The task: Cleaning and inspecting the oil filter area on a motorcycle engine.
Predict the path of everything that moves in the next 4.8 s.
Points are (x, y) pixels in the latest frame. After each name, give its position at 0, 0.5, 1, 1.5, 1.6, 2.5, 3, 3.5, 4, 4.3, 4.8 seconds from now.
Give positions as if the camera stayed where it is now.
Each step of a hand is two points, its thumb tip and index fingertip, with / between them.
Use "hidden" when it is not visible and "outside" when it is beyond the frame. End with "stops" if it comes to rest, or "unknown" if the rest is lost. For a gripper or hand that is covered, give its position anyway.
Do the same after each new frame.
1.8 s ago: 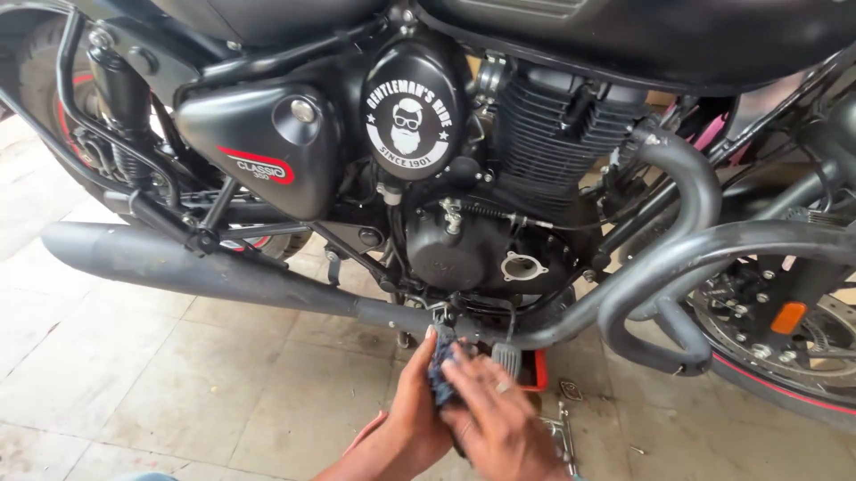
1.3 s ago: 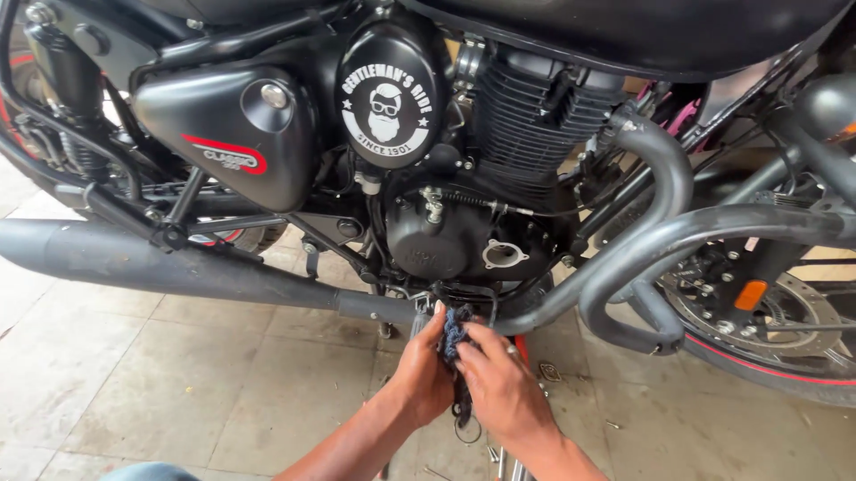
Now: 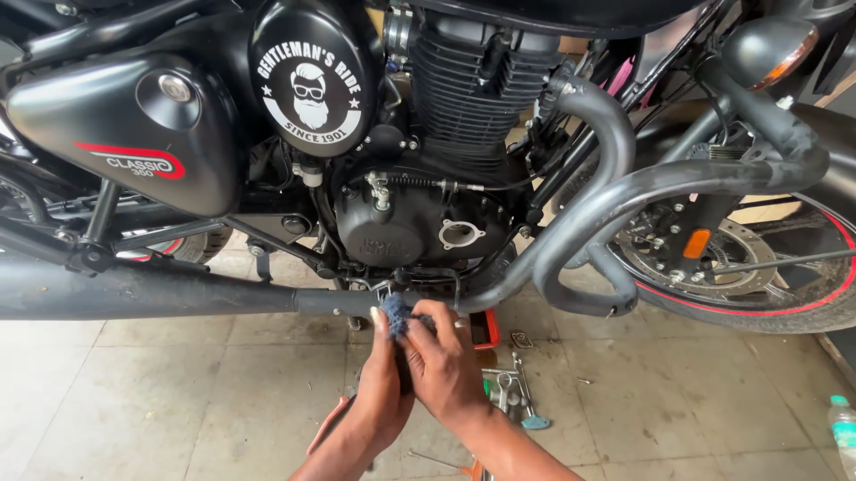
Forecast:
dark blue-grey cleaning rag: (399, 318) (380, 324) (425, 320) (416, 307) (419, 304) (422, 210) (443, 205) (440, 207) (411, 251) (421, 316) (420, 236)
left hand: (378, 320)/(422, 319) (369, 321)/(416, 323) (413, 311)/(435, 314) (383, 277)/(422, 296) (381, 276)/(419, 295) (393, 184)/(426, 205) (375, 195)/(421, 212) (384, 211)/(420, 224) (401, 222)/(417, 222) (417, 235)/(426, 226) (390, 207)/(433, 224)
right hand: (403, 332)/(406, 318) (410, 325)/(417, 313) (425, 332)/(425, 308) (415, 329)/(411, 301) (415, 326)/(410, 296) (415, 222)/(417, 209) (442, 211)/(437, 196) (444, 225)/(445, 208) (401, 267)/(403, 258) (421, 266)/(416, 276) (431, 241)/(428, 233)

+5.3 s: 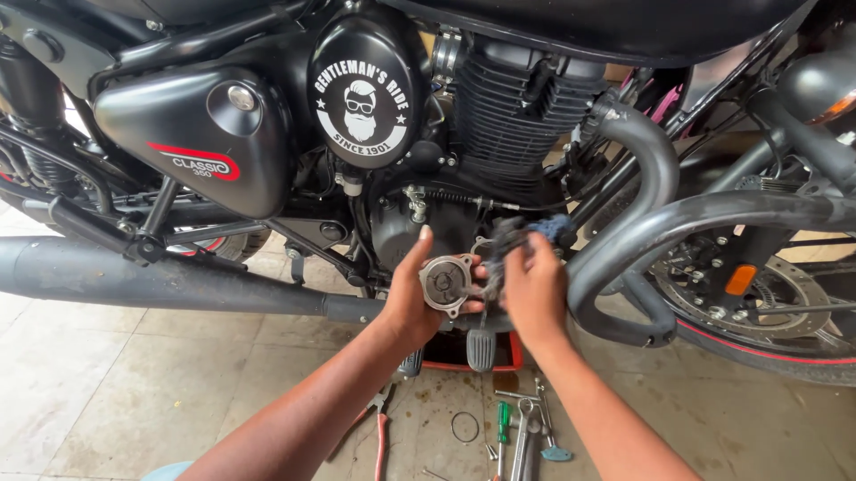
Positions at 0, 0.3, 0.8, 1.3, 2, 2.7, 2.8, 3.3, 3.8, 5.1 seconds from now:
dark blue-grey cleaning rag: (515, 243) (477, 255) (478, 265) (505, 273) (509, 277) (479, 259) (477, 245) (470, 268) (445, 298) (481, 342)
left hand: (429, 230)/(476, 257) (428, 233)/(468, 266) (430, 230)/(464, 241) (441, 244)/(469, 237) (444, 246)/(473, 241) (422, 235)/(466, 244) (421, 234)/(463, 245) (434, 235)/(475, 255) (436, 238)/(473, 253) (480, 279)/(496, 261)
right hand: (501, 251)/(502, 249) (462, 265)/(465, 254) (479, 267)/(470, 254) (513, 252)/(502, 261) (527, 254)/(514, 260) (477, 267)/(492, 256) (450, 285)/(460, 268) (455, 311)/(446, 298) (440, 316)/(443, 286) (483, 293)/(468, 300)

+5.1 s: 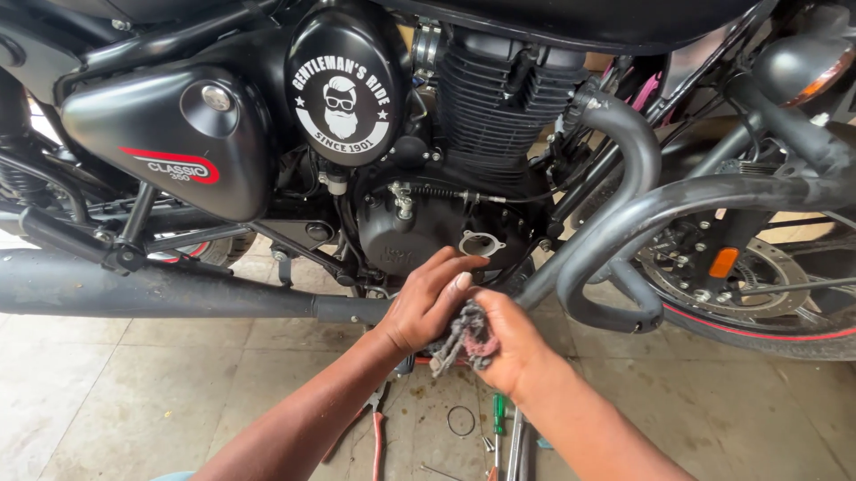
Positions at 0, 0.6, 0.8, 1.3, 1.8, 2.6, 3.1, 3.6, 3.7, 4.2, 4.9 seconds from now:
dark blue-grey cleaning rag: (467, 335) (482, 287) (480, 292) (443, 271) (440, 270) (459, 273) (422, 290) (485, 318) (483, 314) (452, 338) (435, 279)
left hand: (461, 272)/(477, 254) (388, 219)/(452, 234) (388, 220)/(454, 237) (406, 223)/(465, 246) (413, 224)/(471, 248) (414, 217)/(470, 247) (412, 214)/(465, 231) (399, 217)/(440, 219) (400, 216)/(442, 220) (405, 204)/(443, 227) (392, 204)/(430, 227)
right hand: (467, 286)/(453, 294) (504, 252)/(488, 258) (485, 258)/(478, 261) (433, 303)/(433, 278) (435, 294)/(438, 273) (448, 310)/(447, 289) (426, 318)/(426, 292) (481, 326)/(488, 314) (474, 320)/(482, 307) (464, 311)/(467, 315) (437, 291)/(446, 279)

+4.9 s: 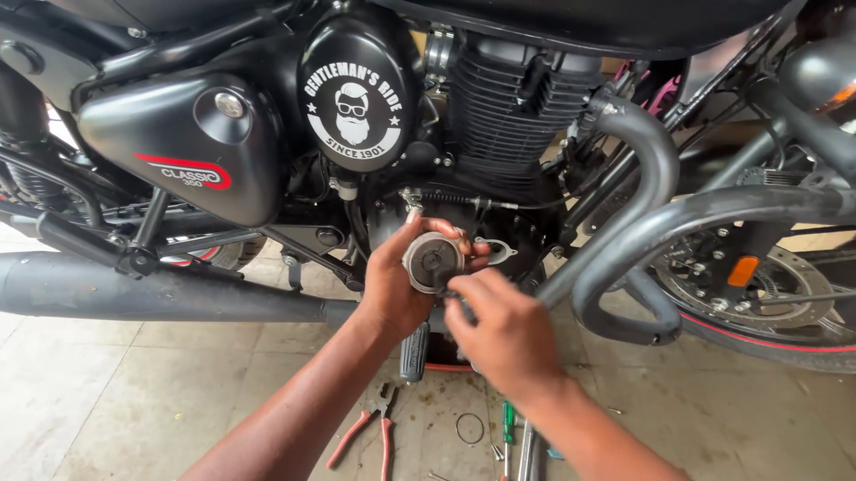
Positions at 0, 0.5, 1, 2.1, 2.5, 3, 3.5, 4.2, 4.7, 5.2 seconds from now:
dark blue-grey cleaning rag: (451, 286) (481, 325) (492, 296) (453, 288) (483, 284) (467, 290) (489, 293) (466, 303) (488, 354) (448, 314)
round metal oil filter cover: (433, 263) (425, 254) (431, 268) hidden hidden (453, 316) (448, 298) (449, 300) (447, 293) (434, 273)
left hand: (407, 210)/(446, 233) (396, 201)/(436, 225) (394, 212)/(454, 220) (415, 230)/(491, 271) (444, 241)/(490, 268) (429, 226)/(492, 288) (418, 216)/(486, 288) (422, 222)/(474, 270) (418, 219)/(475, 271) (399, 223)/(458, 237)
right hand: (453, 299)/(462, 286) (469, 323)/(479, 309) (487, 279)/(500, 265) (471, 280)/(479, 260) (471, 285)/(479, 266) (464, 294)/(469, 273) (497, 260)/(502, 255) (466, 300)/(468, 287) (466, 312)/(473, 299) (448, 311)/(459, 283)

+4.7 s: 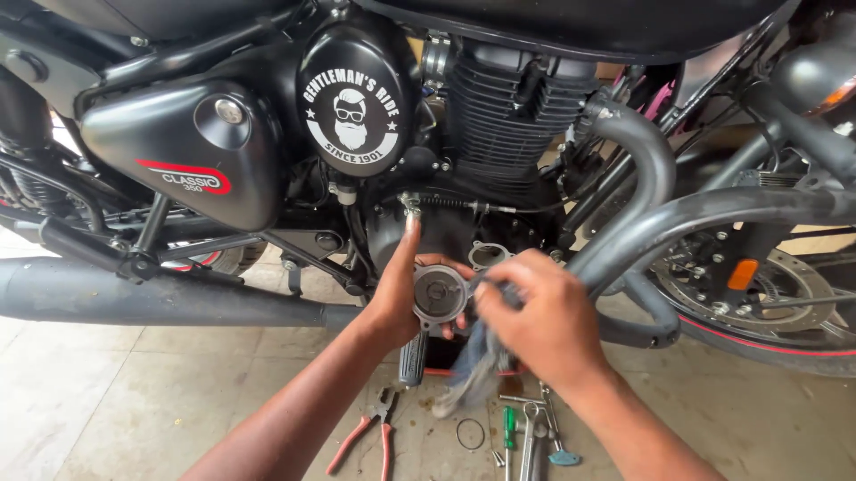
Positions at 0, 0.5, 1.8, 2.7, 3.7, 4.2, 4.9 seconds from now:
dark blue-grey cleaning rag: (477, 354) (438, 314) (441, 266) (493, 277) (428, 282) (445, 263) (437, 285)
round metal oil filter cover: (439, 294) (426, 275) hidden (454, 317) (387, 261) (407, 271) (401, 277)
left hand: (410, 221)/(467, 272) (390, 225)/(449, 238) (383, 245)/(471, 246) (451, 261)/(486, 273) (370, 236)/(408, 198) (397, 241)/(441, 215) (405, 248)/(449, 232)
right hand: (456, 313)/(463, 300) (437, 311)/(449, 283) (430, 299)/(424, 268) (481, 261)/(484, 252) (444, 280)/(449, 262) (465, 275)/(464, 252) (455, 308)/(447, 293)

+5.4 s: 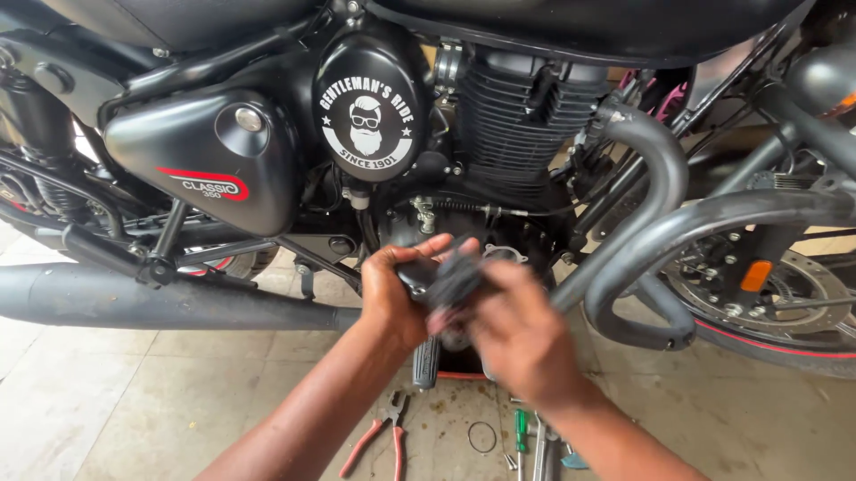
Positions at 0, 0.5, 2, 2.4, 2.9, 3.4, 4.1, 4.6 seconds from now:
dark blue-grey cleaning rag: (455, 287) hidden (468, 339) (492, 334) (484, 309) (496, 291) (484, 293) (492, 290)
round metal oil filter cover: (417, 278) (465, 305) hidden (423, 312) (448, 303) (448, 280) (455, 276) (471, 273)
left hand: (411, 250)/(449, 232) (449, 271)/(467, 270) (446, 280)/(475, 278) (424, 273)/(439, 292) (459, 264)/(463, 289) (444, 266)/(445, 266) (454, 277)/(456, 260) (473, 282)/(473, 260)
right hand: (479, 295)/(480, 272) (499, 313)/(491, 320) (487, 329)/(489, 316) (502, 324)/(502, 311) (491, 293)/(481, 294) (511, 286)/(495, 280) (497, 301)/(495, 283) (499, 287)/(496, 275)

